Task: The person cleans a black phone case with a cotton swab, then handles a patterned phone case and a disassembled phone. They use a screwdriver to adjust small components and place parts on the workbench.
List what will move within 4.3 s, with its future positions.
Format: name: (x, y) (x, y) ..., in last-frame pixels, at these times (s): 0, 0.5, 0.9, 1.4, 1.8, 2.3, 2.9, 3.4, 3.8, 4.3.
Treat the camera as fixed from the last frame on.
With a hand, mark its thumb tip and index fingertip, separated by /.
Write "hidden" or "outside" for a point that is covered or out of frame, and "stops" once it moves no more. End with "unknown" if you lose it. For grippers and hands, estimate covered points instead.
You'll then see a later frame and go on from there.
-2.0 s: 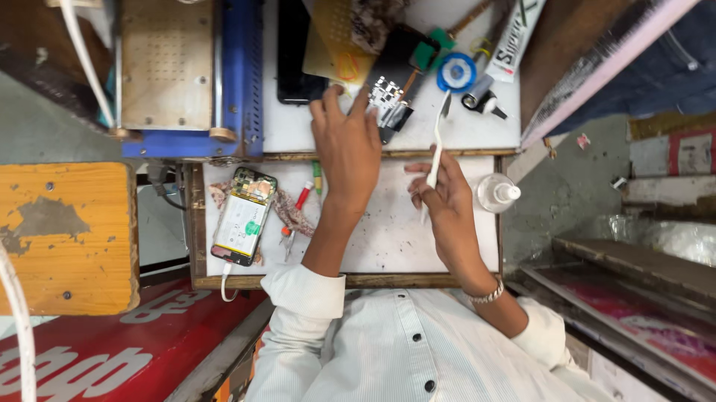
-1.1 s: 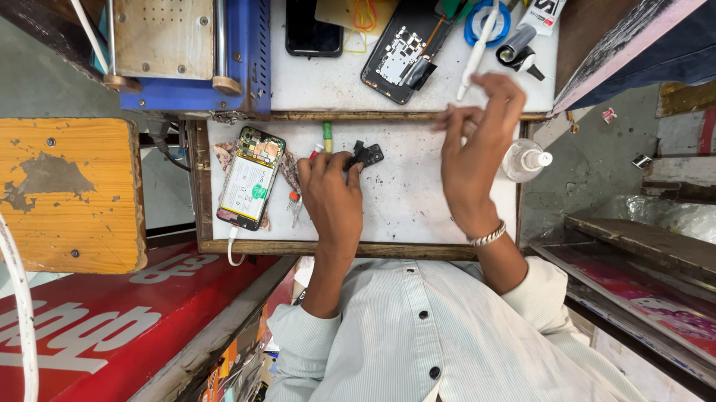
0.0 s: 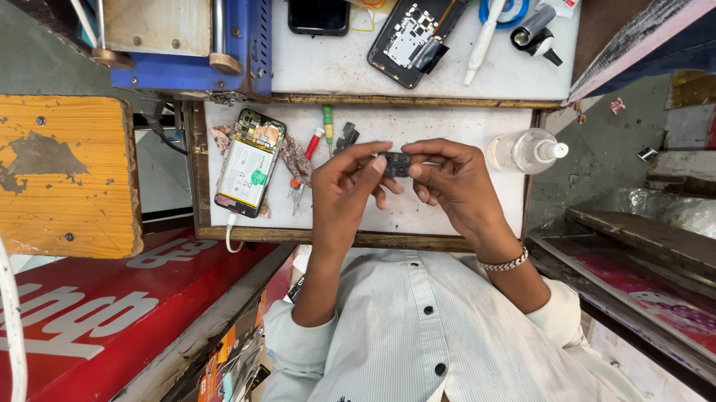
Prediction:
small black camera lens cover: (395, 164) (427, 172) (433, 173) (433, 197) (435, 213) (425, 217) (382, 257) hidden hidden hidden
green screwdriver: (329, 127) (329, 127) (329, 127) (329, 127) (329, 127) (329, 127) (329, 127) (329, 127) (327, 108) (311, 161)
left hand: (380, 162)/(386, 143) (397, 185)/(395, 190) (341, 181)/(350, 177) (371, 237)/(364, 225) (354, 236)/(353, 228) (366, 258)/(360, 248) (373, 277)/(366, 262) (375, 250)/(368, 238) (332, 112)/(315, 115) (321, 159)/(310, 155)
right hand: (411, 172)/(405, 152) (430, 183)/(415, 158) (444, 166)/(420, 163) (443, 197)/(426, 192) (444, 211)/(424, 205) (434, 221)/(420, 210) (393, 256)/(381, 246) (383, 260)/(383, 247) (377, 256)/(378, 244) (377, 251)/(377, 239)

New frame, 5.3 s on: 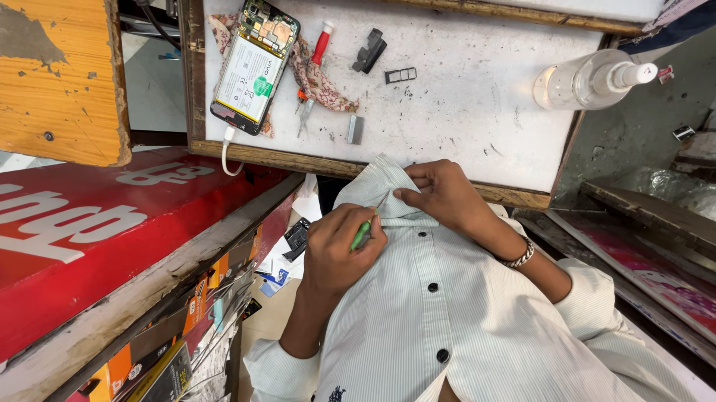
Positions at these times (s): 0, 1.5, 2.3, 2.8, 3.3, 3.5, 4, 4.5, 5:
small black camera lens cover: hidden hidden hidden (387, 226) (386, 228) (385, 231) (385, 233) (395, 223) (452, 152)
green screwdriver: (365, 229) (366, 241) (345, 227) hidden hidden hidden hidden (340, 230) (348, 158)
left hand: (377, 220)/(370, 214) (377, 229)/(370, 225) (358, 226)/(358, 217) (360, 238)/(361, 226) (358, 236)/(361, 225) (357, 236)/(361, 226) (355, 238)/(360, 228) (348, 233)/(350, 224) (344, 167)/(347, 151)
right hand: (396, 195)/(397, 194) (398, 205)/(390, 192) (399, 211)/(389, 199) (393, 247)/(384, 220) (393, 249)/(381, 223) (395, 252)/(381, 227) (395, 255)/(379, 229) (396, 239)/(383, 213) (454, 160)/(442, 138)

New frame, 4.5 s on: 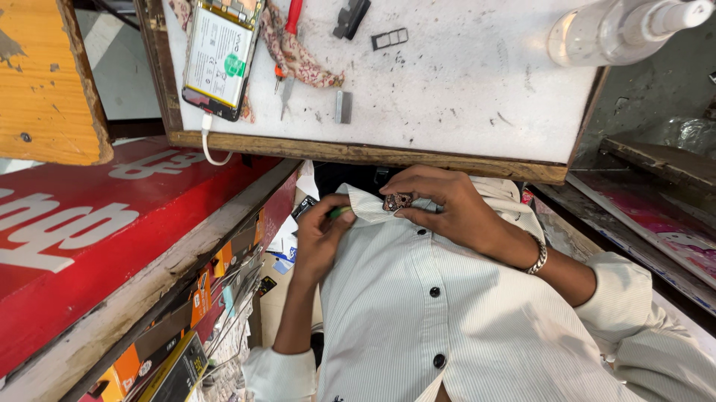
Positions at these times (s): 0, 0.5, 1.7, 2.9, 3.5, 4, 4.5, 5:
small black camera lens cover: (397, 202) (455, 123) (480, 168) (479, 125) (430, 93) (377, 75) (347, 82) (358, 85)
green screwdriver: (341, 212) (341, 139) (316, 18) stops
floral cloth rag: (293, 58) (293, 58) (293, 58) (293, 58) (293, 66) (290, 40) stops
left hand: (351, 214)/(353, 204) (339, 147)/(341, 129) (476, 201)/(498, 123) (463, 159)/(478, 94) (310, 102)/(319, 73) (304, 74)/(305, 60) (330, 97)/(319, 70) (336, 95)/(318, 98)
right hand: (400, 218)/(384, 193) (458, 131)/(444, 107) (468, 195)/(502, 99) (483, 142)/(488, 97) (442, 97)/(421, 79) (380, 89)/(365, 64) (354, 95)/(340, 65) (363, 98)/(353, 71)

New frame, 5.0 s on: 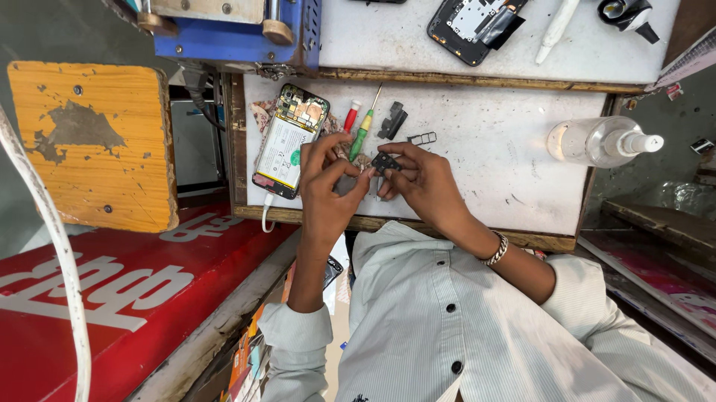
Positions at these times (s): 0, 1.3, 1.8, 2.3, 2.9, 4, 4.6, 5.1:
left hand: (369, 173)/(354, 176) (355, 183)/(369, 164) (359, 182)/(369, 166) (356, 182)/(369, 165) (358, 179)/(366, 164) (363, 186)/(374, 168) stops
right hand: (389, 174)/(380, 151) (381, 177)/(373, 163) (382, 176)/(377, 163) (381, 175)/(378, 161) (381, 176)/(375, 160) (382, 175)/(378, 169) stops

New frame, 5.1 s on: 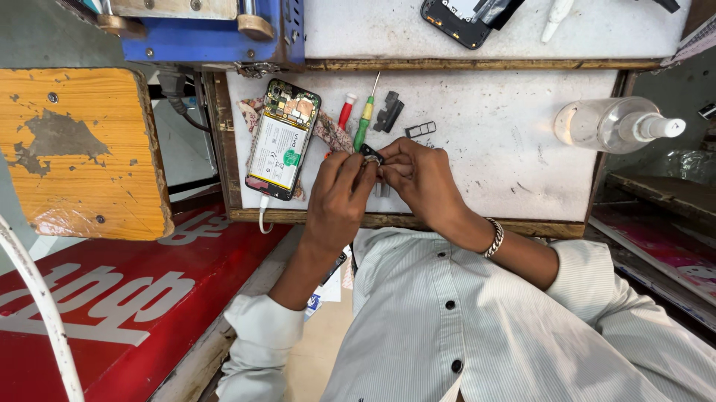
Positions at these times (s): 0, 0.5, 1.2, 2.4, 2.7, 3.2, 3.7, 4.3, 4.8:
small black camera lens cover: (371, 153) (370, 150) (367, 151) (366, 152) (365, 153) (390, 160) (415, 209) (449, 191) (521, 215)
floral cloth rag: (332, 133) (333, 135) (332, 132) (333, 138) (331, 135) (351, 154) stops
left hand: (364, 182)/(369, 162) (366, 178)/(369, 158) (352, 173)/(362, 152) (360, 182)/(366, 163) (357, 183)/(364, 165) (384, 186)/(365, 136) (402, 231)/(412, 180) (458, 239)/(452, 160) (500, 229)/(524, 185)
right hand: (383, 169)/(381, 162) (385, 166)/(382, 155) (379, 161)/(374, 146) (381, 164)/(371, 153) (381, 161)/(370, 150) (409, 173)/(397, 145) (433, 235)/(441, 188) (463, 213)/(433, 199) (549, 226)/(483, 230)

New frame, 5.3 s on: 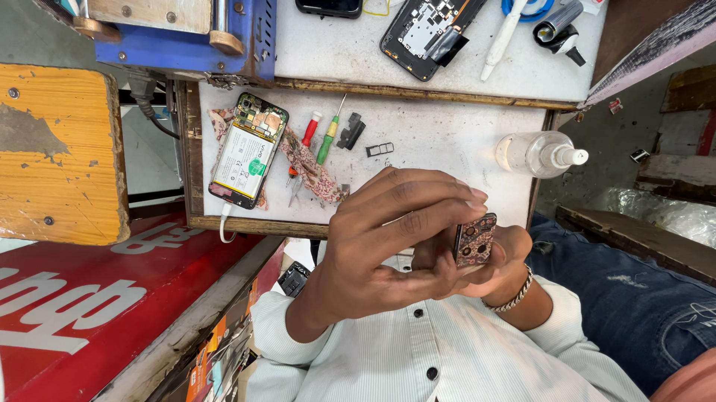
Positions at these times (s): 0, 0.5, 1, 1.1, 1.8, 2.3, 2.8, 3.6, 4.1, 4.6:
small black camera lens cover: (475, 239) (463, 220) (415, 198) (406, 200) (417, 213) (428, 193) (442, 178) (465, 108) outside hidden
left hand: (463, 259)/(473, 208) (459, 249)/(461, 186) (431, 238)/(420, 174) (420, 245)/(411, 175) (427, 254)/(420, 185) (444, 227)/(435, 163) (440, 199)/(452, 153) (357, 175)/(355, 161) (362, 149)/(353, 134) (373, 156)/(369, 145)
right hand: (502, 244)/(450, 246) (490, 222)/(440, 217) (469, 213)/(427, 198) (480, 214)/(424, 207) (471, 217)/(431, 215) (480, 197)/(428, 178) (462, 175)/(430, 174) (450, 122)/(468, 95) outside unknown

